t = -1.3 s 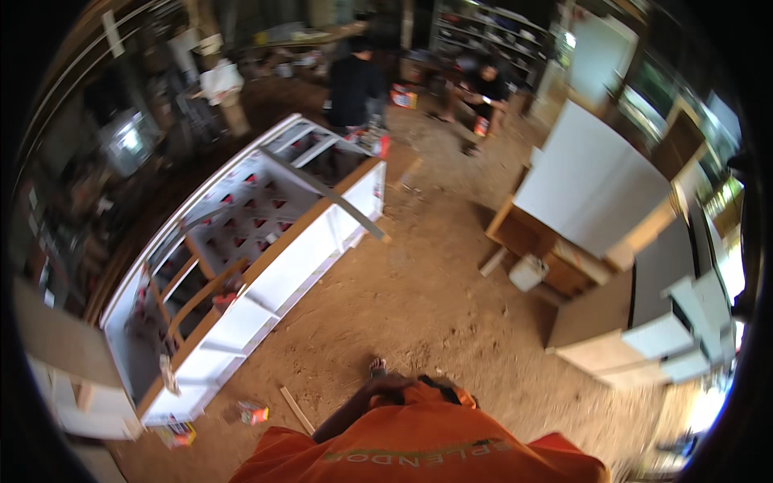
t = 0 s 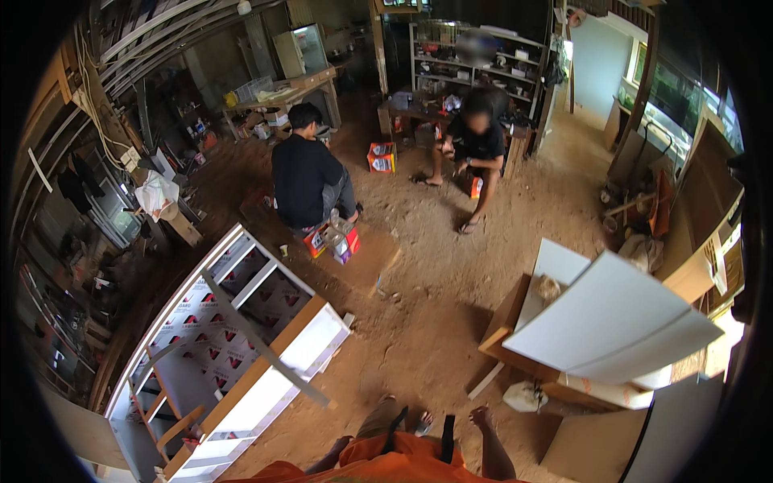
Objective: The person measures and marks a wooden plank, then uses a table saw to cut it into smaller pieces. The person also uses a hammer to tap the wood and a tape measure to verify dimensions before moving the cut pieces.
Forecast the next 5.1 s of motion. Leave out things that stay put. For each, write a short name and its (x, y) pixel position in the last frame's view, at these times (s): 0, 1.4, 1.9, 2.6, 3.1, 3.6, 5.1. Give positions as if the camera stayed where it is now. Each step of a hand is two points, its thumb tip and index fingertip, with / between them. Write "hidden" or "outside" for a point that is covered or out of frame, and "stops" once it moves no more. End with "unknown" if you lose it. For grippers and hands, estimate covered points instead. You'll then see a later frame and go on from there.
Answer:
left hand: (354, 445)/(349, 446) (400, 241)/(395, 248) (385, 211)/(384, 216) (368, 179)/(367, 183) (348, 141)/(351, 145) (322, 112)/(325, 116) (329, 71)/(328, 72)
right hand: (469, 411)/(470, 413) (476, 244)/(477, 245) (426, 209)/(433, 209) (399, 175)/(402, 178) (384, 154)/(388, 158) (355, 120)/(356, 121) (369, 88)/(370, 89)

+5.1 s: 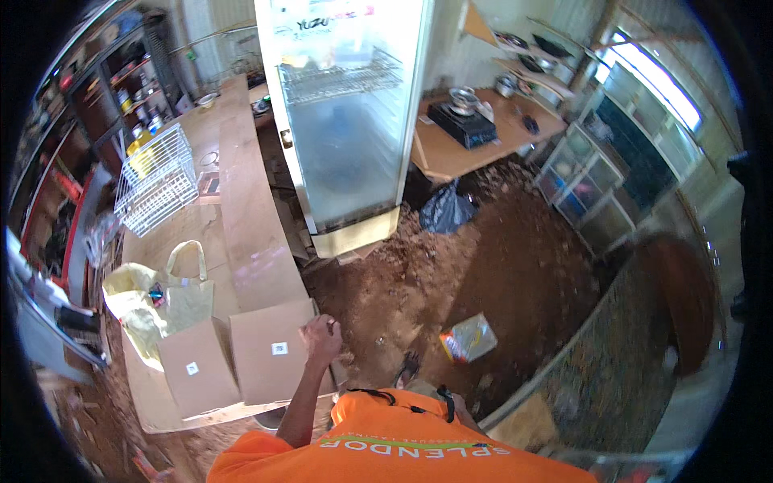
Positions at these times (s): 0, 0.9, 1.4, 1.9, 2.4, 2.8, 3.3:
glass refrigerator door: (345, 115) (340, 100) (361, 79) (475, 99) (464, 113) (442, 90) (442, 90)
left hand: (337, 325)/(333, 323) (288, 113)/(274, 113) (358, 170)/(345, 161) (402, 188)/(402, 188) (375, 184)/(374, 188) (346, 188)/(341, 193) (342, 183)/(337, 188)
right hand: (444, 398)/(444, 402) (417, 298)/(418, 295) (379, 223)/(387, 193) (450, 228)/(475, 208) (474, 153)/(503, 146) (371, 44)/(384, 37) (352, 25)/(357, 29)

